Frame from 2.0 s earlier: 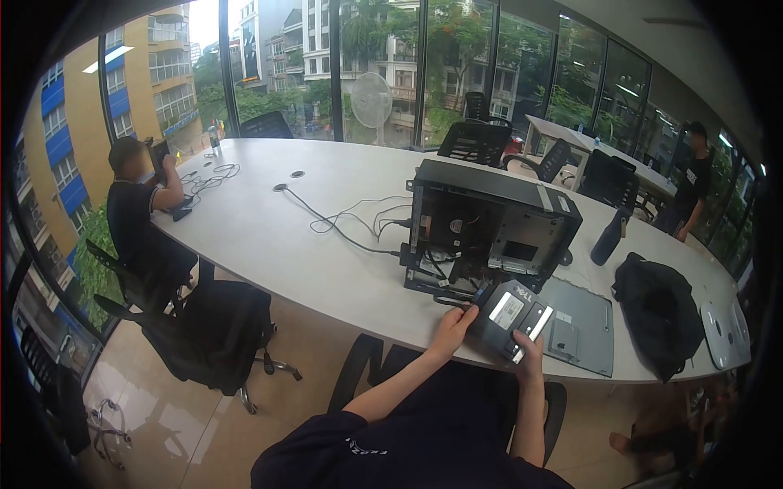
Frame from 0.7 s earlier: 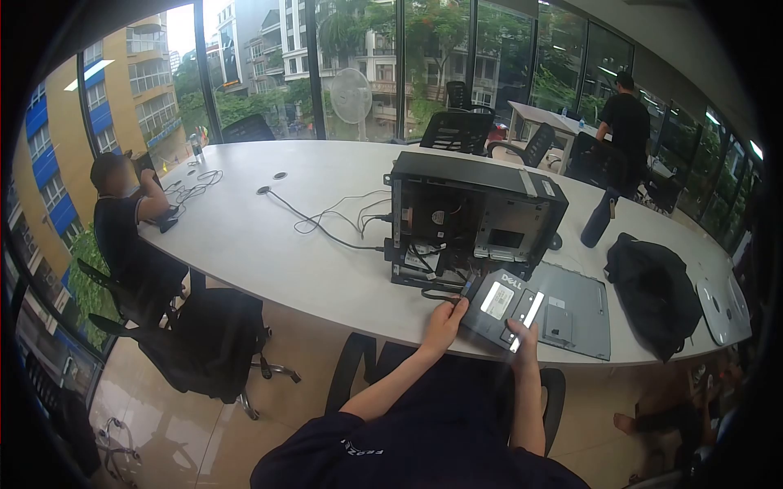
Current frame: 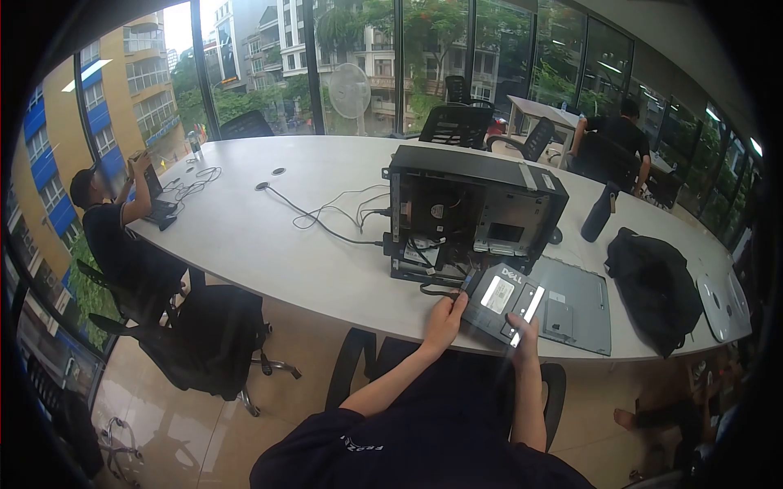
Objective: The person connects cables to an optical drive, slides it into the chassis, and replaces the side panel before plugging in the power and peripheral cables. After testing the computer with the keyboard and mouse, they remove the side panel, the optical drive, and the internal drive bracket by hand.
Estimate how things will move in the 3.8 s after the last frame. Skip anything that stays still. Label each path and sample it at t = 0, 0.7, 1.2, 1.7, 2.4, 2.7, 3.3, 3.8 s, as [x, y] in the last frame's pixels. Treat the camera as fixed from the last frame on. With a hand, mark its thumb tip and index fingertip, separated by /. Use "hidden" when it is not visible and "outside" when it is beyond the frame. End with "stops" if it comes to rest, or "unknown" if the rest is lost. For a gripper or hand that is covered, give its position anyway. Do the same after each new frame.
black optical drive with white label: [503, 302] [502, 302] [503, 303] [507, 307] [592, 301] [591, 303] [583, 297] [582, 294]
right hand: [511, 315]/[508, 304] [511, 314]/[507, 305] [511, 314]/[510, 304] [516, 319]/[517, 305] [600, 310]/[605, 307] [596, 309]/[603, 308] [592, 306]/[599, 302] [590, 308]/[595, 310]

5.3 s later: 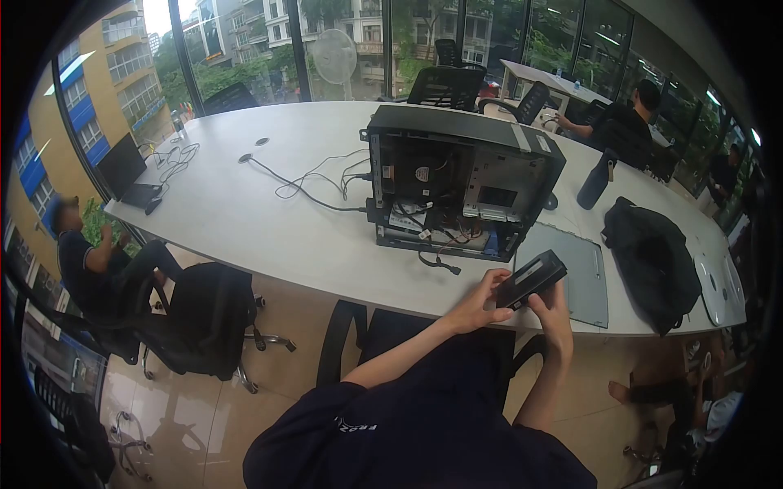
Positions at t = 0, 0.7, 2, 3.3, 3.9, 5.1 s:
black optical drive with white label: [531, 279] [528, 272] [591, 273] stops
left hand: [511, 316]/[507, 271] [514, 312]/[501, 267] [511, 336]/[520, 321] [476, 235]/[464, 205] [478, 215]/[459, 198] [469, 211]/[460, 200]
right hand: [527, 298]/[546, 262] [523, 292]/[538, 265] [599, 288]/[601, 284] [533, 229]/[553, 210] [513, 218]/[524, 205] [512, 222]/[524, 207]

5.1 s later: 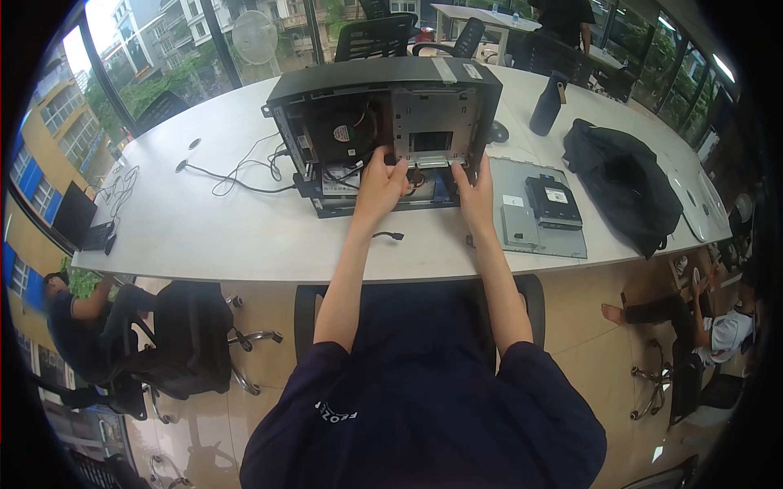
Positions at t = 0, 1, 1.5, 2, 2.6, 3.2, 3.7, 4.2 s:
silver metal drive bracket: [431, 128] [423, 128] stops
left hand: [404, 161]/[394, 152] [395, 165]/[384, 144] [389, 165]/[383, 144] [383, 165]/[378, 149] [382, 165]/[377, 151] [387, 168]/[380, 155] [387, 169]/[382, 153] [382, 172]/[384, 159]
right hand: [455, 163]/[467, 145] [451, 164]/[464, 145] [451, 164]/[465, 144] [452, 165]/[471, 148] [442, 171]/[451, 158] stops

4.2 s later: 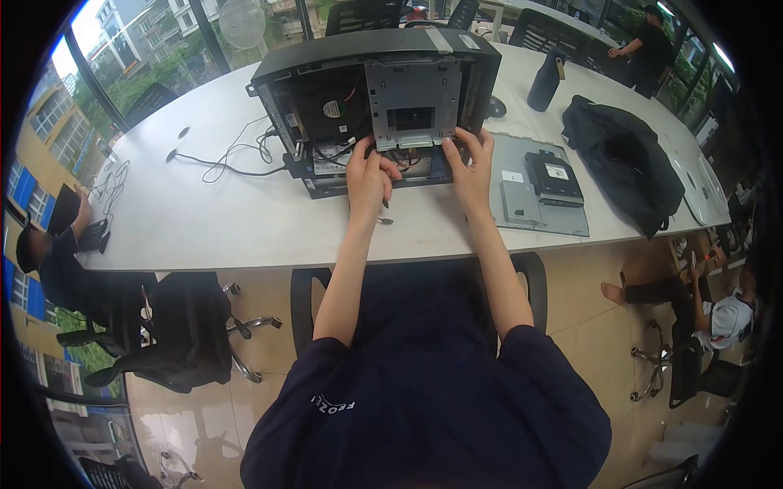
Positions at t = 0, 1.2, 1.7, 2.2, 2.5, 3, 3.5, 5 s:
silver metal drive bracket: [411, 104] [409, 103] [409, 104] [409, 106] [409, 108] [428, 122] [464, 169] [544, 177]
left hand: [375, 149]/[377, 135] [383, 145]/[382, 135] [380, 148]/[383, 136] [380, 150]/[384, 136] [383, 148]/[385, 138] [394, 162]/[392, 144] [406, 194]/[406, 165] [468, 259]/[475, 237]
right hand: [445, 142]/[450, 131] [439, 147]/[448, 129] [441, 148]/[449, 134] [441, 150]/[449, 136] [442, 152]/[449, 138] [450, 158]/[457, 152] [467, 196]/[476, 183] [558, 181]/[561, 188]

